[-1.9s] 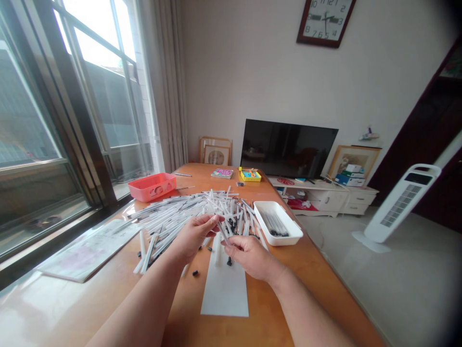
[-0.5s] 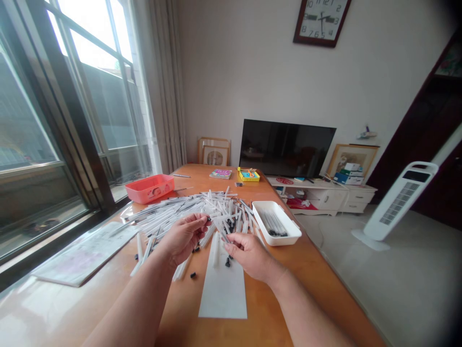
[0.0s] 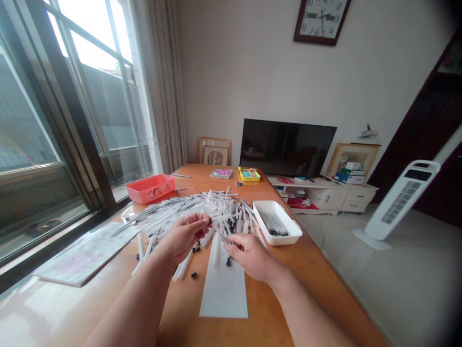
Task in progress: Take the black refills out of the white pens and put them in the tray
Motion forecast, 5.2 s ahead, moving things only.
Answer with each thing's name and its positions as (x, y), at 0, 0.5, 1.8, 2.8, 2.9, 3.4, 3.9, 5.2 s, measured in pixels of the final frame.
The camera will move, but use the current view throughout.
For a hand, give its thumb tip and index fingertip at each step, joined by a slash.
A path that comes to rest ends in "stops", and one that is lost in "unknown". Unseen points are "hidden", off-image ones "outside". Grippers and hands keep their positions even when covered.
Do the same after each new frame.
translucent white pen: (224, 238) (223, 238) (223, 239) (225, 240) (225, 240) (228, 241) (231, 244) (235, 253)
left hand: (211, 220)/(210, 222) (211, 221)/(210, 226) (211, 219)/(210, 226) (211, 215)/(217, 217) (212, 216)/(214, 220) (214, 218)/(213, 219) (216, 220)/(218, 219) (222, 224)/(225, 226)
right hand: (228, 247)/(223, 251) (228, 248)/(223, 252) (227, 242)/(229, 260) (228, 240)/(234, 262) (228, 240)/(232, 261) (226, 242)/(229, 243) (227, 240)/(230, 246) (230, 236)/(225, 249)

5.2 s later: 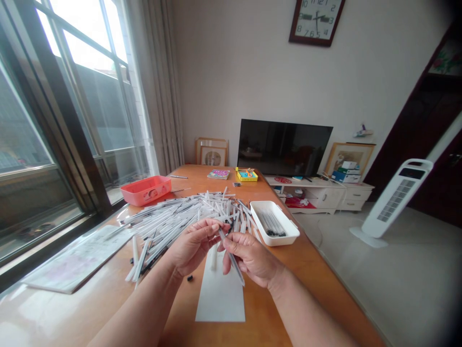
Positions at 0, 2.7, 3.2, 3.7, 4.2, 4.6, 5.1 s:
translucent white pen: (231, 255) (254, 221) (253, 221) (253, 220) (254, 218) (254, 219) (250, 224)
left hand: (218, 226)/(221, 228) (208, 229)/(209, 225) (187, 210)/(185, 206) (206, 216)/(214, 213) (206, 216)/(211, 216) (207, 217)/(209, 218) (216, 215)/(218, 215)
right hand: (226, 238)/(221, 251) (256, 217)/(256, 220) (257, 218)/(256, 220) (256, 217)/(255, 220) stops

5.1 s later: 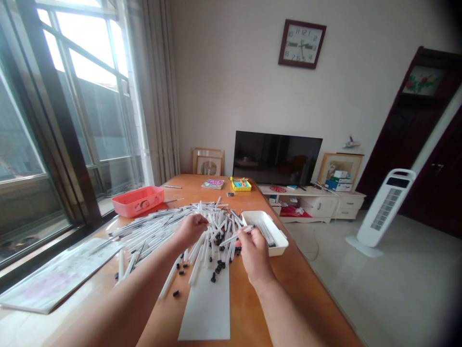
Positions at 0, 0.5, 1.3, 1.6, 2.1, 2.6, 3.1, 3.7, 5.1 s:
translucent white pen: (238, 235) (225, 254) (227, 236) (224, 237) (216, 246) (216, 246) (216, 245) (242, 250) (257, 234)
small black pen end cap: (253, 227) (253, 229) (252, 231) (246, 238) hidden hidden hidden hidden hidden
right hand: (241, 230)/(240, 233) (227, 240)/(228, 245) (238, 229)/(238, 232) (232, 233)/(232, 234) (217, 247)/(219, 247) (216, 250)/(215, 251) (215, 247)/(216, 246) (239, 231)/(237, 238) (261, 227)/(262, 229)

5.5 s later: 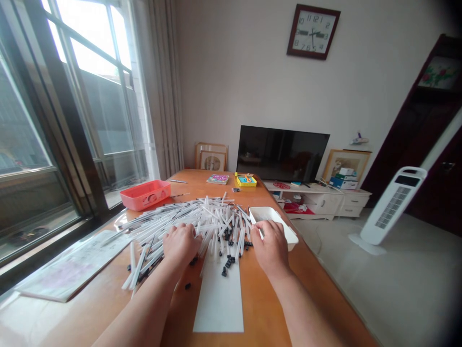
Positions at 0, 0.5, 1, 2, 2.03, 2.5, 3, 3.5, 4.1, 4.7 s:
translucent white pen barrel: (256, 232) (248, 228) (243, 236) (245, 237) (245, 237) (245, 238) (245, 238) (245, 238) (245, 238) (244, 229)
black pen refill: hidden hidden hidden hidden hidden hidden hidden hidden (189, 235) (212, 231)
left hand: (200, 235)/(194, 238) (210, 230)/(209, 234) (220, 237)/(221, 235) (193, 246)/(194, 248) (192, 245)/(193, 247) (188, 251)/(188, 250) (194, 246)/(192, 247) (194, 244)/(191, 248) (185, 237)/(185, 240) (201, 233)/(200, 235)
right hand: (257, 227)/(255, 232) (246, 229)/(244, 234) (249, 225)/(244, 233) (250, 224)/(247, 233) (251, 224)/(247, 233) (250, 225)/(246, 233) (249, 226)/(246, 234) (248, 226)/(245, 234) (251, 225)/(247, 233) (259, 224)/(256, 227)

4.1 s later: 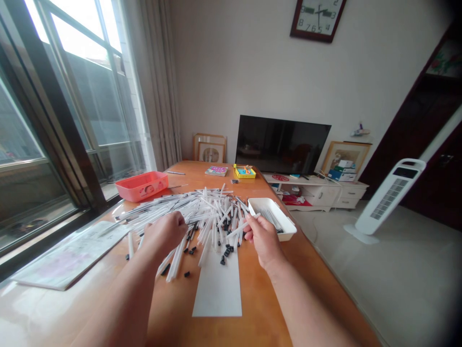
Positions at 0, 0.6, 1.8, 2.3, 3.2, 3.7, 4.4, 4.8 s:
translucent white pen barrel: (243, 227) (242, 219) (237, 229) (225, 234) (225, 235) (229, 228) (231, 228) (225, 232)
black pen refill: (187, 226) (210, 221) (214, 222) (215, 226) (220, 226) hidden hidden hidden
left hand: (182, 227)/(182, 230) (199, 223)/(197, 225) (200, 215)/(199, 214) (203, 208)/(211, 207) (217, 220)/(217, 210) (206, 225)/(205, 225) (218, 241)/(220, 243) (206, 215)/(208, 221)
right hand: (249, 215)/(245, 223) (257, 214)/(254, 217) (235, 227)/(235, 227) (224, 235)/(223, 238) (223, 236)/(222, 243) (230, 230)/(227, 236) (232, 228)/(229, 233) (226, 235)/(225, 241)

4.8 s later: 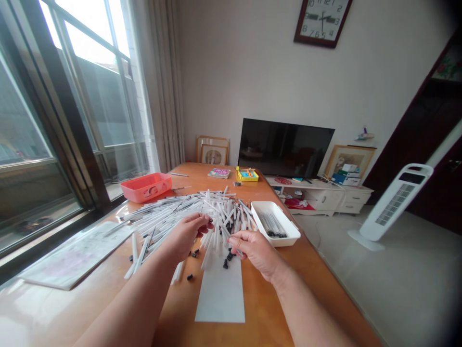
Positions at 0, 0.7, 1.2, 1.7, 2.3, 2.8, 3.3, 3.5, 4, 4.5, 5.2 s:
left hand: (210, 218)/(212, 223) (209, 217)/(210, 224) (211, 219)/(209, 226) (211, 219)/(209, 227) (211, 217)/(213, 221) (212, 217)/(213, 218) (212, 216)/(212, 211) (212, 216)/(211, 204) (211, 214)/(214, 216) stops
right hand: (230, 238)/(229, 245) (229, 243)/(229, 249) (229, 242)/(229, 248) (230, 242)/(230, 248) (232, 237)/(233, 251) (232, 233)/(233, 243) stops

